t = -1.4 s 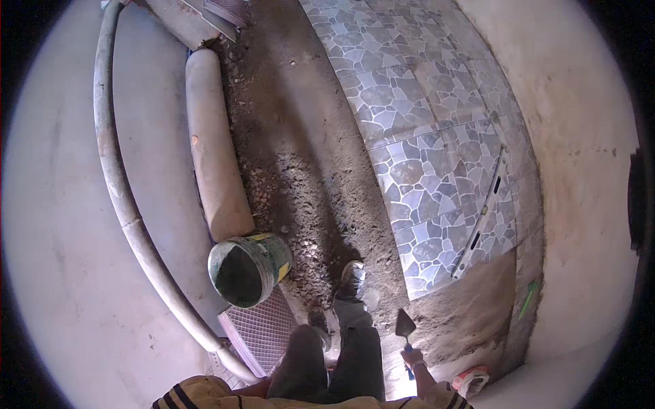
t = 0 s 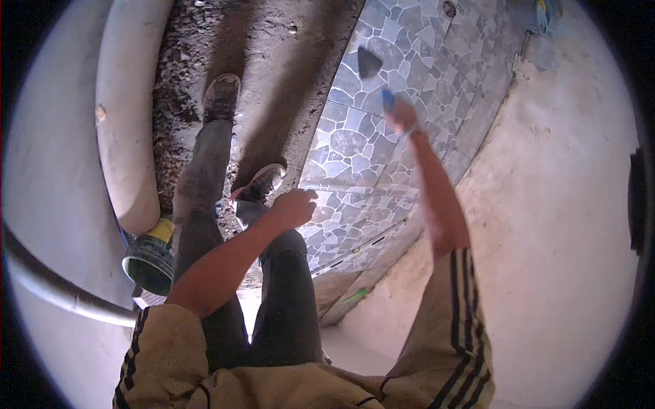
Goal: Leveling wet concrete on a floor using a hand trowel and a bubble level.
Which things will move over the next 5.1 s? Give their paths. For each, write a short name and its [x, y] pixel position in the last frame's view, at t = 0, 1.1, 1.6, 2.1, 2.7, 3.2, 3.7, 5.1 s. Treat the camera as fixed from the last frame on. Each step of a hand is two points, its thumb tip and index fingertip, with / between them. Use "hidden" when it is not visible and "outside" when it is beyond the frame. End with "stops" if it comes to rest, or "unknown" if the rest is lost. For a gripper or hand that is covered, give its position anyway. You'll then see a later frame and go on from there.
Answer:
trowel with blue handle: [380, 84] [371, 63] [370, 80] [355, 114] [351, 116] [364, 94] [277, 151] [349, 45]
left hand: [319, 210]/[319, 202] [323, 193]/[322, 186] [316, 202]/[316, 194] [311, 204]/[310, 196] [310, 201]/[309, 193] [309, 198]/[310, 191] [286, 229]/[292, 230] [304, 213]/[304, 208]
right hand: [387, 106]/[396, 105] [377, 81]/[383, 77] [376, 98]/[380, 92] [365, 130]/[371, 128] [357, 135]/[363, 138] [364, 112]/[373, 116] [262, 147]/[261, 149] [335, 52]/[346, 57]

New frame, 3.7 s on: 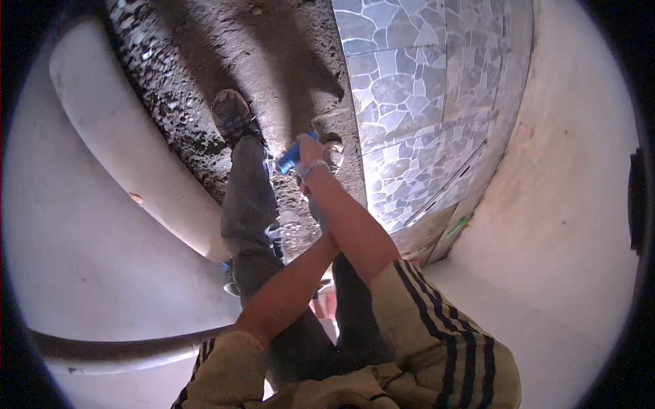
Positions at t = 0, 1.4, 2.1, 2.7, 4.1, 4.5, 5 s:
trowel with blue handle: [310, 140] [315, 3] outside [242, 31] [394, 290] [309, 346] [298, 353]
left hand: [350, 217]/[357, 214] [357, 205]/[356, 197] [355, 208]/[356, 198] [350, 199]/[351, 191] [299, 346]/[291, 323] [408, 396]/[424, 379] outside
right hand: [294, 144]/[295, 146] [305, 18]/[320, 16] [283, 1]/outside [231, 53]/[244, 41] [381, 295]/[380, 295] [301, 351]/[297, 354] [266, 363]/[263, 365]

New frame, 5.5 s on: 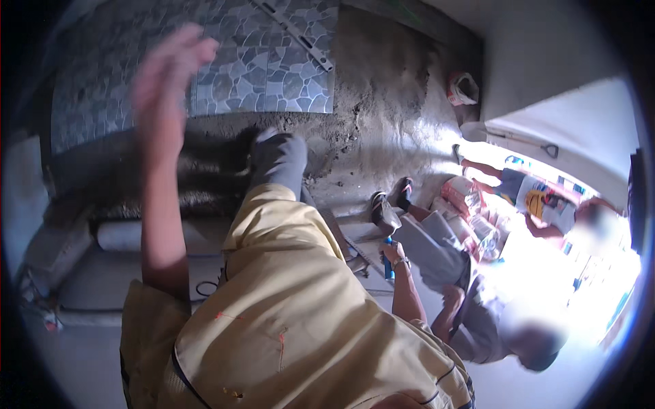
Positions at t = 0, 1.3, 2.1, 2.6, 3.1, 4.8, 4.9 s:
trowel with blue handle: [388, 237] [470, 130] [438, 92] [429, 82] [439, 91] stops
left hand: [187, 57]/[194, 35] [457, 184]/[454, 186] [407, 139]/[397, 133] [414, 144]/[405, 140] [416, 140]/[406, 137] [427, 148]/[419, 146] [427, 149]/[419, 147]
right hand: [373, 235]/[376, 241] [479, 156]/[474, 153] [440, 97]/[442, 104] [421, 82]/[420, 88] [432, 98]/[434, 101] [376, 89]/[371, 87] [382, 86]/[379, 85]

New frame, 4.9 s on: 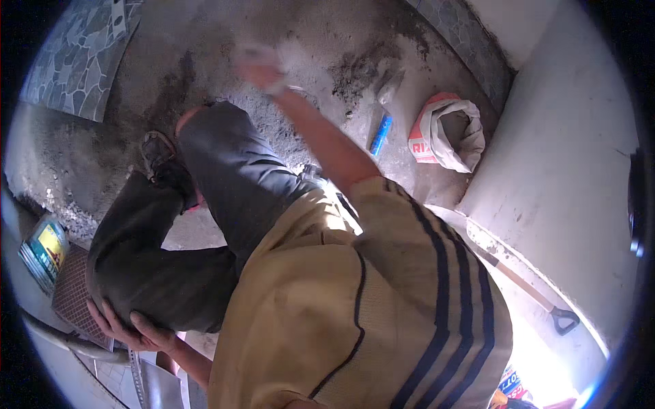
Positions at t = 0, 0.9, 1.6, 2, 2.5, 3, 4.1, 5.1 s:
trowel with blue handle: [387, 117] [387, 117] [387, 117] [408, 104] [320, 113] [298, 142] [229, 192] [155, 107]
left hand: [137, 342]/[109, 329] [160, 362]/[134, 357] [202, 228]/[201, 206] [130, 278]/[119, 267] [121, 162]/[119, 146] [138, 95]/[139, 85] [112, 133]/[110, 122] [135, 105]/[139, 105]
right hand: [186, 107]/[186, 105] [270, 157]/[262, 138] [128, 180]/[116, 167] [359, 103]/[360, 95] [329, 122]/[332, 127] [298, 154]/[308, 153] [278, 188]/[275, 170] [242, 87]/[248, 70]

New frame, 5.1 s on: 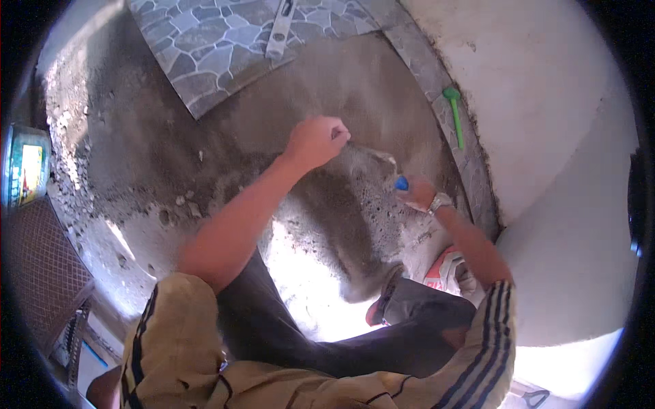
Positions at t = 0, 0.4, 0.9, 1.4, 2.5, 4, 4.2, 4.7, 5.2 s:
trowel with blue handle: [391, 169] [382, 79] [393, 46] [442, 62] [392, 46] [377, 111] [388, 105] [400, 122] [409, 96]
silver bubble level: [281, 25] [281, 25] [281, 25] [327, 8] outside stops
left hand: [349, 137]/[344, 138] [302, 127]/[303, 118] [249, 147]/[249, 103] [257, 78]/[245, 59] [79, 143]/[74, 138] [98, 244]/[96, 241] [92, 223]/[89, 217] [99, 196]/[100, 200] [97, 197]/[97, 197]
right hand: [397, 194]/[404, 184] [384, 97]/[391, 94] [366, 52]/[372, 54] [353, 55]/[349, 51] [371, 49]/[374, 52] [380, 120]/[383, 114] [385, 116]/[389, 111] [408, 134]/[407, 129] [403, 106]/[401, 102]

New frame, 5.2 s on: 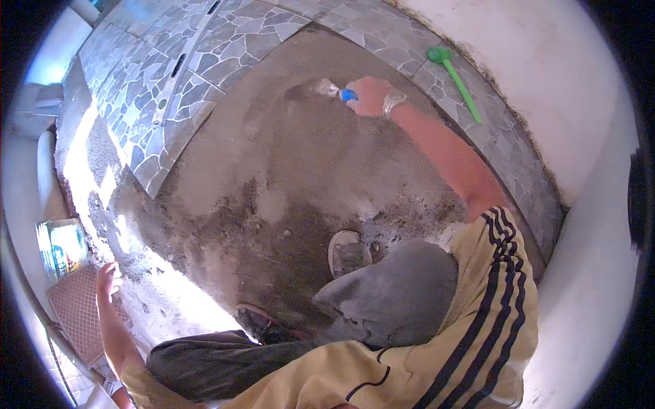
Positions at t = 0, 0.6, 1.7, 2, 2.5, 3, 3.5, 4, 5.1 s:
trowel with blue handle: [336, 92] [345, 47] [452, 116] [474, 118] [446, 84] [443, 100] [397, 66] [340, 28] [308, 33]
left hand: [115, 263]/[115, 263] [113, 293]/[110, 289] [121, 276]/[121, 272] [120, 282]/[120, 276] [133, 270]/[129, 264] [131, 263]/[129, 259] [118, 271]/[117, 268] [113, 289]/[112, 283] [110, 295]/[106, 288]
right hand: [358, 104]/[358, 99] [352, 52]/[359, 51] [449, 131]/[456, 130] [462, 110]/[465, 116] [447, 98]/[452, 102] [440, 108]/[446, 107] [378, 75]/[383, 78] [340, 40]/[345, 37] [288, 30]/[294, 32]

